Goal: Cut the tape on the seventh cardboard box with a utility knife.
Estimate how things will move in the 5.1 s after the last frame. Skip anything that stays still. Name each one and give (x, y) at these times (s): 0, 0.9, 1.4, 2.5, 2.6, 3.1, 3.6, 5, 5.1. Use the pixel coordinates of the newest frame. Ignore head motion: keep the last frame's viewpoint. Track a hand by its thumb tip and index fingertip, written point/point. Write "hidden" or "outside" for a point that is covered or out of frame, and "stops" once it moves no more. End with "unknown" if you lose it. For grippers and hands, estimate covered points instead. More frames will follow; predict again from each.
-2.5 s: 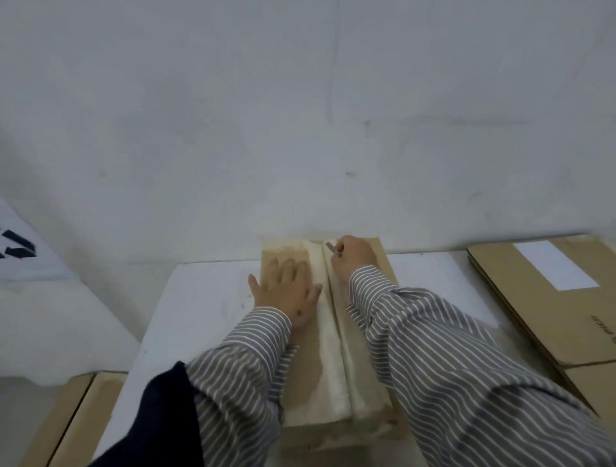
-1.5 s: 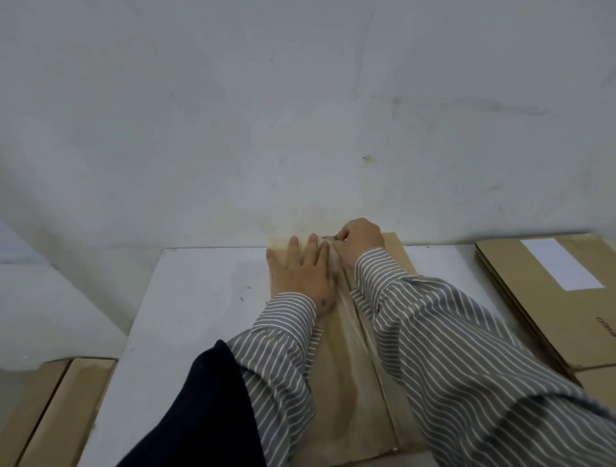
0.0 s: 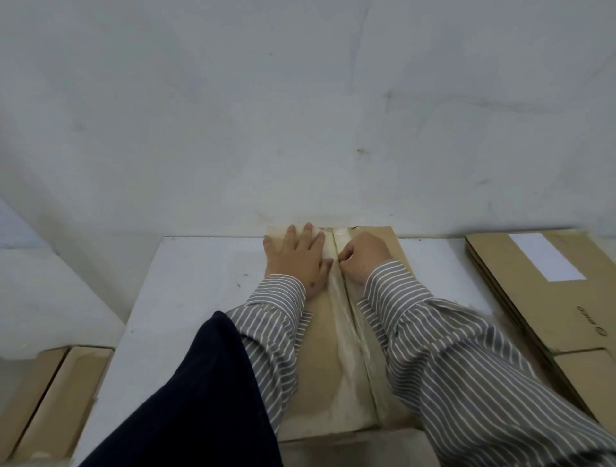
taped brown cardboard box: (345, 332) (348, 340) (349, 352) (349, 362) (351, 362) (352, 362) (354, 362) (356, 339) (357, 339)
green utility knife: (344, 259) (357, 315) (373, 357) (430, 459) (411, 446) (385, 439) (423, 430) (339, 221) (338, 220)
left hand: (329, 255)/(320, 227) (335, 315)/(322, 277) (339, 352)/(327, 306) (348, 385)/(332, 331) (348, 386)/(334, 333) (347, 385)/(334, 333) (347, 386)/(334, 332) (332, 258)/(315, 227) (332, 258)/(315, 227)
right hand: (344, 256)/(338, 257) (357, 314)/(351, 315) (371, 355)/(362, 351) (423, 449)/(403, 426) (412, 442)/(399, 431) (384, 440)/(393, 449) (419, 421)/(415, 408) (334, 222)/(333, 226) (333, 221)/(332, 225)

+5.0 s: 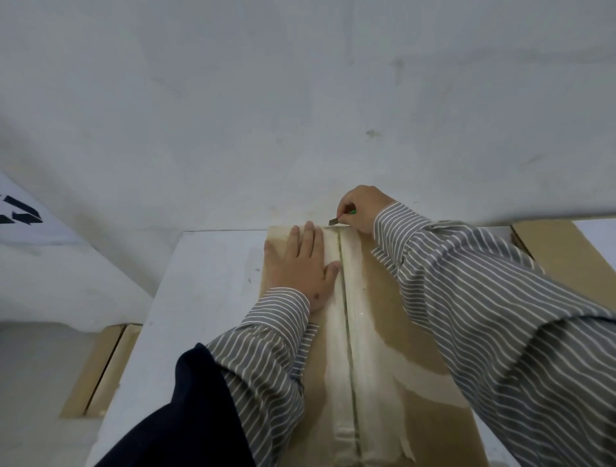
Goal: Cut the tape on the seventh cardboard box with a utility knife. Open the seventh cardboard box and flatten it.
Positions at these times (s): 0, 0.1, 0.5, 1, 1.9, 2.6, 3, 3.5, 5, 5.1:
taped brown cardboard box: (358, 347) (358, 347) (359, 345) (359, 345) (363, 341) (363, 340) (362, 342) (357, 354) (359, 424) (360, 424)
green utility knife: (345, 215) (343, 214) (343, 212) (331, 222) (358, 218) (366, 218) (447, 252) (459, 364) outside outside
left hand: (333, 257)/(317, 223) (333, 257)/(317, 223) (333, 257)/(315, 223) (332, 258)/(315, 223) (344, 260)/(315, 223) (356, 273)/(315, 224) (347, 272)/(315, 230) (353, 358)/(324, 292) outside/(317, 343) outside/(315, 343)
right hand: (340, 216)/(338, 220) (338, 215)/(336, 220) (338, 214)/(336, 219) (333, 209)/(331, 216) (355, 211)/(354, 215) (366, 215)/(364, 218) (438, 252)/(450, 263) (465, 360)/(468, 353) outside/(391, 365) outside/(393, 363)

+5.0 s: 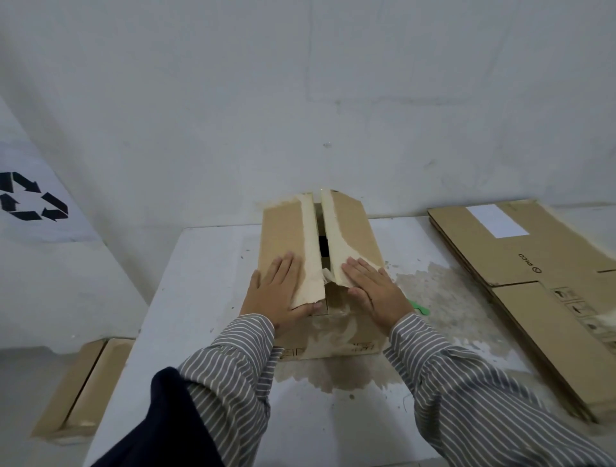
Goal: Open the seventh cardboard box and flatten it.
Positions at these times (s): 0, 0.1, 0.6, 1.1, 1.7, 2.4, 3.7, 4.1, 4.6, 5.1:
taped brown cardboard box: (324, 274) (325, 275) (325, 276) (332, 274) (322, 273) (314, 266) (316, 266) (316, 276) (312, 273) (278, 234)
left hand: (321, 304)/(298, 251) (321, 303)/(297, 251) (321, 297)/(295, 250) (316, 291)/(290, 245) (282, 268)/(268, 242) (240, 270)/(232, 256) (271, 266)/(240, 234) (257, 259)/(226, 246) (210, 268)/(210, 281) (205, 197)/(214, 211)
right hand: (355, 288)/(343, 259) (355, 285)/(344, 258) (387, 260)/(378, 248) (452, 273)/(456, 232) (338, 272)/(345, 250) (328, 238)/(337, 235) (300, 209)/(312, 186) (295, 219)/(308, 197) (232, 255)/(244, 237) (251, 193)/(265, 175)

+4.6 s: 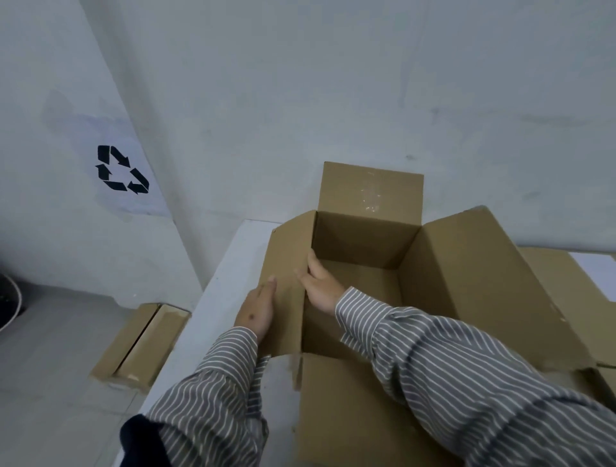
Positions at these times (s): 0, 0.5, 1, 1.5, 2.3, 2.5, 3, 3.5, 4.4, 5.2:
taped brown cardboard box: (377, 303) (351, 257) (414, 268) (403, 267) (424, 279) (425, 278) (420, 267) (413, 258) (404, 267) (400, 256)
left hand: (271, 276)/(266, 286) (284, 207)/(286, 218) (352, 194)/(359, 190) (301, 259)/(316, 284) (449, 236)/(446, 214) (437, 222)/(425, 195) (392, 214)/(371, 209) (378, 230)/(362, 213) (419, 335)/(432, 285) (379, 248)/(358, 198)
right hand: (295, 266)/(308, 247) (330, 207)/(346, 187) (406, 225)/(407, 197) (441, 221)/(438, 195) (457, 220)/(472, 201) (446, 222)/(468, 198) (455, 219)/(474, 192) (459, 217)/(467, 191) (440, 211)/(451, 188) (443, 222)/(464, 191)

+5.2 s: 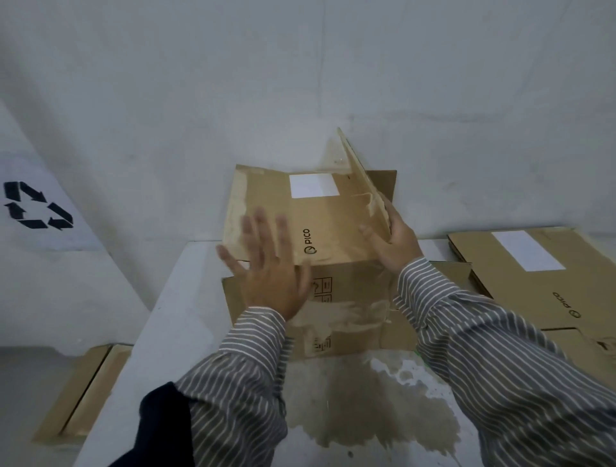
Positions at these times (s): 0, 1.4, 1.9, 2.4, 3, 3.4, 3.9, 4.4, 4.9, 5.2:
taped brown cardboard box: (327, 260) (300, 320) (310, 294) (311, 295) (312, 335) stops
left hand: (303, 256)/(274, 209) (312, 272)/(296, 215) (318, 286)/(285, 244) (313, 314)/(301, 285) (309, 311)/(298, 288) (300, 293)/(289, 272) (301, 348)/(284, 325) (262, 332)/(242, 313) (243, 327)/(217, 312) (231, 324)/(221, 302)
right hand: (360, 222)/(377, 191) (331, 243)/(347, 205) (330, 253)/(340, 226) (327, 291)/(333, 263) (319, 309)/(322, 289) (320, 291)/(325, 271) (312, 339)/(324, 315) (351, 326)/(367, 304) (378, 319)/(407, 312) (384, 305)/(399, 301)

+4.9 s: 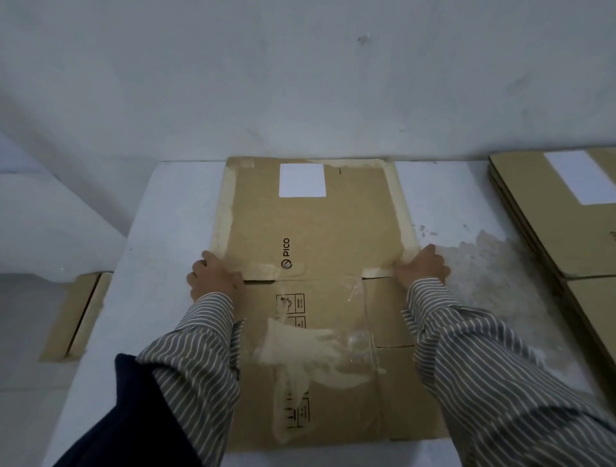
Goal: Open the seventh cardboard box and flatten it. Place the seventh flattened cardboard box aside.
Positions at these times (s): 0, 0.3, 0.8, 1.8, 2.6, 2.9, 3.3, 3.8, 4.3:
taped brown cardboard box: (320, 284) (320, 282) (341, 290) outside (594, 273) (578, 271) (574, 278) (559, 254) (559, 254)
left hand: (236, 272)/(202, 254) (220, 272)/(204, 245) (221, 280)/(209, 235) outside/(610, 252) (604, 268)/(571, 239) (593, 261)/(565, 235) outside outside/(607, 247) (383, 451)/(326, 416)
right hand: (396, 261)/(430, 252) (407, 247)/(424, 241) (480, 265)/(481, 241) outside outside outside outside outside (424, 376)/(394, 332)

